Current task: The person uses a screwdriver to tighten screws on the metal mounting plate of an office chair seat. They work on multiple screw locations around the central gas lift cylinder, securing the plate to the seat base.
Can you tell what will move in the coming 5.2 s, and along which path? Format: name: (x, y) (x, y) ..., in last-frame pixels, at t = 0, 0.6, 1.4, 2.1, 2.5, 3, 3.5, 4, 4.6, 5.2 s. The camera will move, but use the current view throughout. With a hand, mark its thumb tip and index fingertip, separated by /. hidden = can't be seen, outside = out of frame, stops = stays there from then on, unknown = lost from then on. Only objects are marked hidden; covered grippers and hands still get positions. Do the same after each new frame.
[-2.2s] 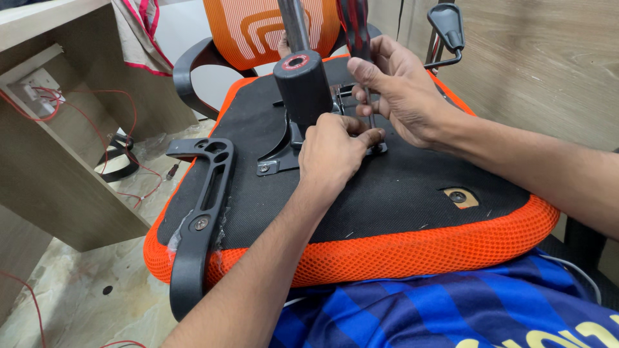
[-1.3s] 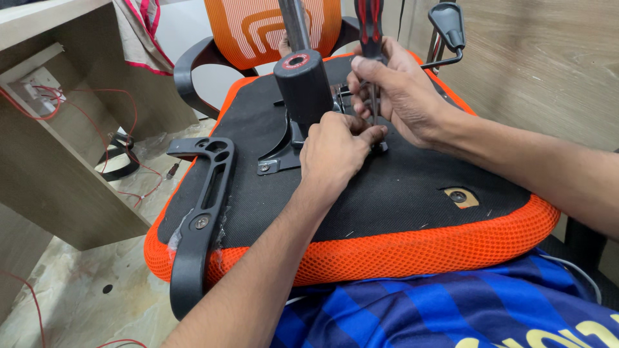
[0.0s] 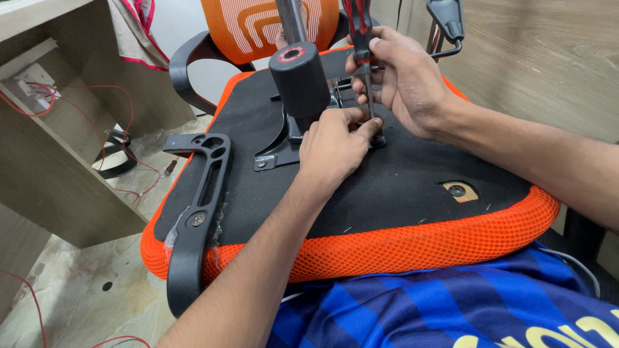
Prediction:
red and black screwdriver: (364, 58) (362, 53) (362, 54) (363, 52) (363, 51) (366, 51) (367, 51) (362, 48) (375, 45) (360, 46)
right hand: (372, 37)/(354, 39) (367, 45)/(359, 43) (368, 36)/(352, 41) (361, 45)/(348, 46) (358, 52)/(347, 46) (370, 37)/(355, 37) (367, 42)/(361, 44) (363, 46)/(355, 37) (362, 48)/(356, 42) (355, 57)/(349, 51)

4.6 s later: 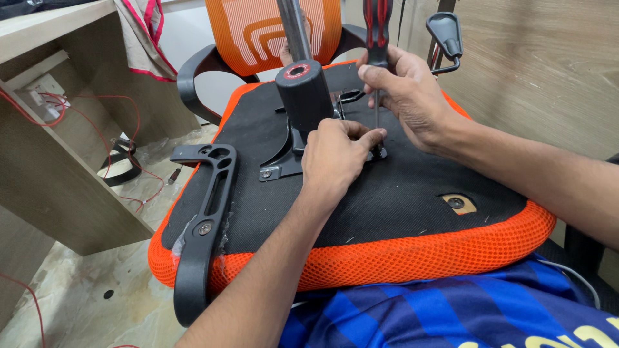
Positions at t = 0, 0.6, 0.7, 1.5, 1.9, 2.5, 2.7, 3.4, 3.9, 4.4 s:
red and black screwdriver: (377, 64) (362, 65) (368, 65) (360, 69) (370, 66) (367, 63) stops
right hand: (365, 67)/(359, 60) (357, 75)/(352, 69) (357, 72)/(353, 68) (369, 68)/(355, 64) (380, 58)/(369, 58) (361, 66)/(352, 63) (373, 57)/(359, 53) (367, 60)/(358, 56) (364, 65)/(357, 56) (361, 69)/(353, 55)

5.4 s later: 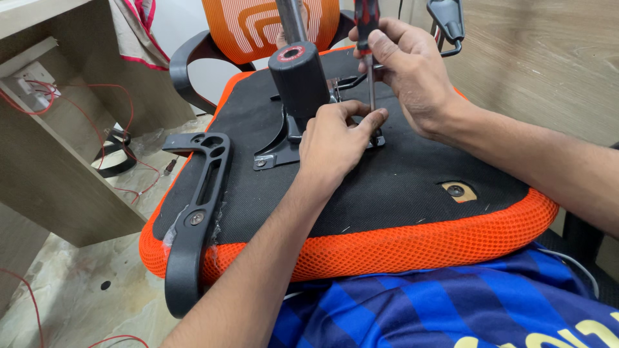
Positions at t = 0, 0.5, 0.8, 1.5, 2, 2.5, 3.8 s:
red and black screwdriver: (368, 44) (363, 45) (366, 47) (383, 44) (373, 43) (367, 44) (367, 47)
left hand: (382, 117)/(372, 120) (383, 119)/(372, 123) (385, 122)/(373, 126) (386, 117)/(377, 121) (387, 122)/(374, 124) (388, 127)/(371, 137) (396, 125)/(365, 144)
right hand: (374, 36)/(356, 37) (369, 42)/(358, 31) (359, 52)/(354, 38) (389, 38)/(374, 27) (367, 43)/(368, 10) (361, 47)/(357, 29) (378, 41)/(368, 39)

